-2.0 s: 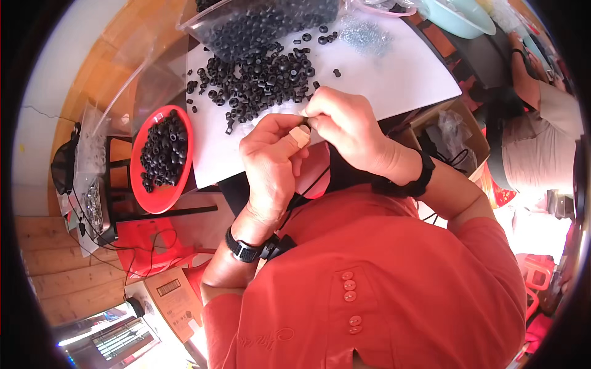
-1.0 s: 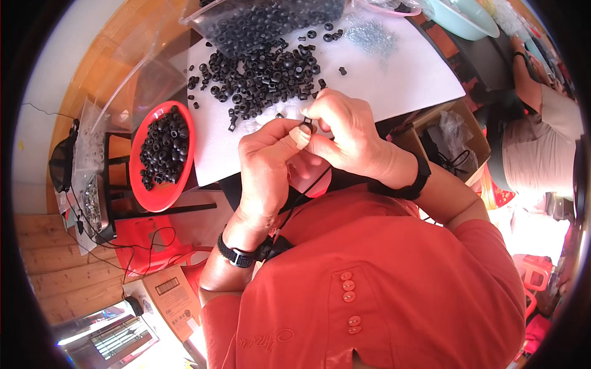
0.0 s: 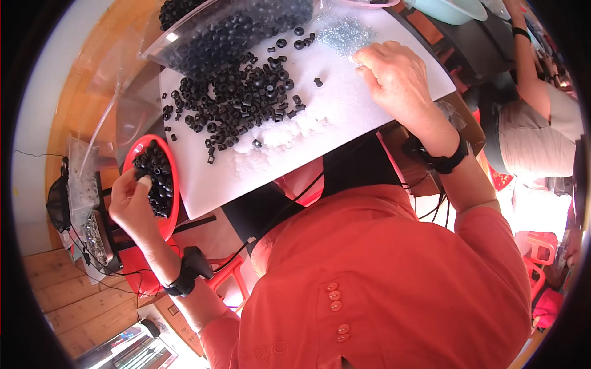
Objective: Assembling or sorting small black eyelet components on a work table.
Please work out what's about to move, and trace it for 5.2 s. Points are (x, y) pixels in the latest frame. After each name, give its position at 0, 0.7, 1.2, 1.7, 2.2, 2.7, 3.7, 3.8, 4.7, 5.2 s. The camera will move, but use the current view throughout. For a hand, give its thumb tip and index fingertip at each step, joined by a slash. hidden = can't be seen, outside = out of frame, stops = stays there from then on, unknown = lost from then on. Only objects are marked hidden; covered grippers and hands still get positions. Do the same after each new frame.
round black plastic eyelet body: hidden hidden hidden (303, 144) (302, 132) (301, 136) (276, 142) (271, 150) (266, 138) (267, 141)
left hand: (143, 176)/(134, 168) (271, 78)/(283, 70) (281, 79)/(292, 70) (296, 153)/(302, 137) (298, 141)/(298, 131) (298, 134)/(298, 125) (260, 138)/(276, 134) (257, 146)/(270, 141) (254, 141)/(270, 126) (252, 144)/(270, 127)
right hand: (366, 68)/(358, 60) (334, 88)/(329, 82) (315, 102)/(309, 100) (323, 107)/(320, 102) (323, 109)/(318, 103) (307, 133)/(289, 129) (306, 123)/(310, 113) (344, 72)/(347, 68) (334, 82)/(322, 78) (334, 86)/(334, 79)

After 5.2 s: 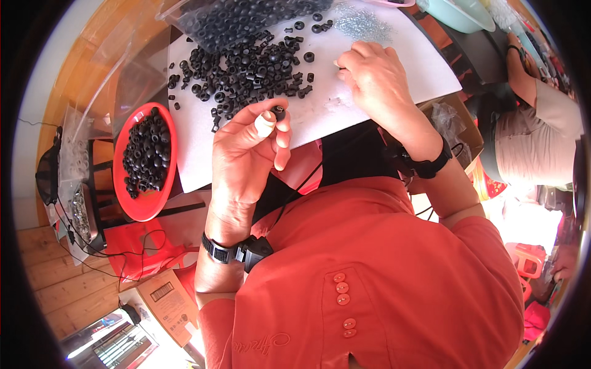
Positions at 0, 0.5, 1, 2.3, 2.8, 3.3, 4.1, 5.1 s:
round black plastic eyelet body: (278, 113) (290, 112) (288, 112) (284, 113) (285, 114) (286, 112) (286, 110) (295, 115)
small black plastic plunger: hidden (299, 97) (293, 99) (286, 105) (290, 102) (289, 99) (288, 99) (298, 106)
left hand: (263, 113)/(282, 100) (279, 114)/(292, 101) (273, 111)/(289, 105) (272, 113)/(283, 108) (273, 114)/(286, 107) (275, 115)/(284, 105) (279, 111)/(285, 106) (291, 117)/(292, 110)
right hand: (345, 73)/(346, 66) (304, 97)/(306, 91) (297, 103)/(296, 100) (293, 104)/(290, 105) (299, 103)/(290, 100) (295, 101)/(293, 99) (294, 98)/(289, 97) (306, 103)/(306, 102)

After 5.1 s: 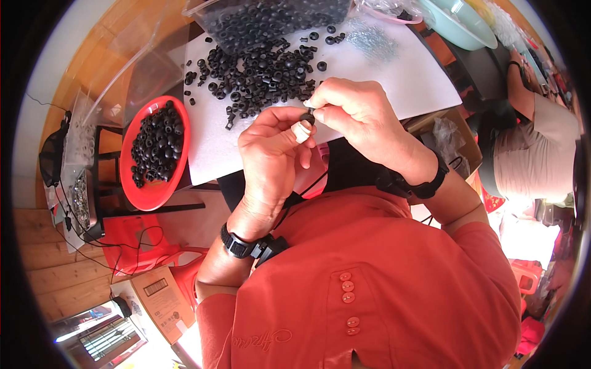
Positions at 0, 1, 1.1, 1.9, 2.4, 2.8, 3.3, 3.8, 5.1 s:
round black plastic eyelet body: (307, 119) (302, 114) (302, 115) (307, 119) (316, 116) (312, 133) (324, 113) hidden hidden
small black plastic plunger: (310, 111) (306, 106) (306, 107) (313, 109) (317, 110) (321, 108) (326, 105) hidden hidden
left hand: (303, 120)/(304, 114) (296, 116)/(297, 109) (295, 116)/(297, 110) (301, 120)/(304, 115) (310, 116)/(318, 117) (307, 129)/(313, 131) (298, 118)/(305, 114) (318, 130)/(335, 115) (334, 115)/(331, 112)
right hand: (318, 107)/(319, 107) (313, 112)/(314, 108) (313, 112)/(314, 107) (316, 131)/(326, 119) (315, 124)/(327, 110) (304, 138)/(324, 129) (319, 121)/(334, 101) (337, 121)/(345, 112) (342, 102)/(344, 100)

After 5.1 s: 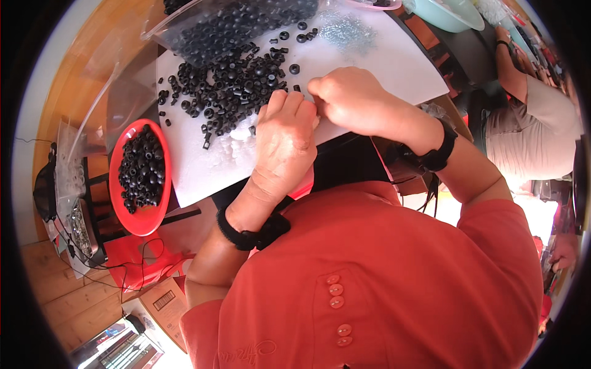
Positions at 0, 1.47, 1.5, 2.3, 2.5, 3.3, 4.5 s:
round black plastic eyelet body: hidden (288, 131) (289, 131) (286, 134) (287, 134) (291, 111) (272, 119)
left hand: (314, 121)/(310, 120) (286, 134)/(287, 124) (287, 135)/(287, 125) (279, 142)/(283, 130) (278, 141)/(281, 130) (283, 111)/(295, 104) (260, 121)/(274, 110)
right hand: (321, 107)/(324, 104) (358, 65)/(352, 60) (357, 66)/(350, 61) (334, 61)/(332, 60) (335, 58)/(330, 57) (315, 79)/(307, 67) (311, 79)/(306, 73)

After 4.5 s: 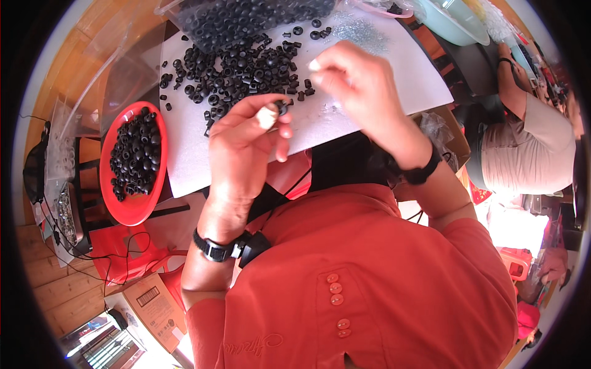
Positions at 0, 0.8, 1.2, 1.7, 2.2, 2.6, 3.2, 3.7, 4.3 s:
small black plastic plunger: hidden hidden hidden (286, 94) (285, 97) (283, 100) (287, 102) (280, 106) hidden
right hand: (322, 72)/(319, 65) (315, 82)/(310, 80) (312, 88)/(310, 85) (292, 90)/(297, 85) (281, 96)/(291, 95) (292, 102)/(291, 96) (298, 100)/(298, 97) (292, 101)/(284, 97) (288, 118)/(288, 103)

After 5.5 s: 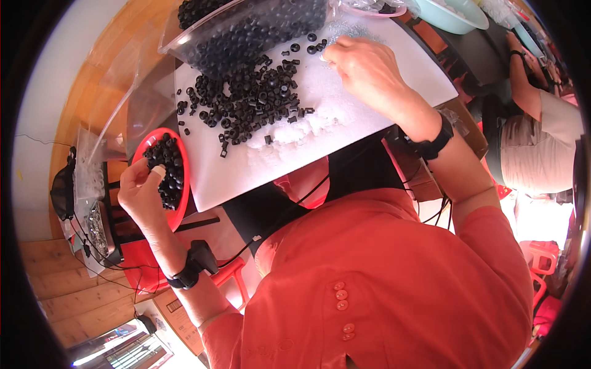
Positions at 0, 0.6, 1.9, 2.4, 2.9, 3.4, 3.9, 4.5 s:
round black plastic eyelet body: hidden hidden (282, 131) (292, 128) (292, 133) (297, 135) (293, 139) (268, 139)
tiny metal spring: hidden hidden hidden (295, 123) (294, 129) hidden hidden (269, 139)
left hand: (156, 169)/(146, 160) (271, 84)/(270, 78) (275, 133)/(281, 123) (283, 129)/(289, 122) (282, 135)/(288, 124) (287, 136)/(294, 125) (279, 136)/(291, 126) (257, 143)/(270, 126)
right hand: (337, 63)/(330, 59) (327, 75)/(322, 68) (343, 73)/(333, 71) (301, 120)/(296, 119) (302, 132)/(298, 122) (302, 128)/(294, 108) (291, 129)/(293, 125) (314, 105)/(312, 100)

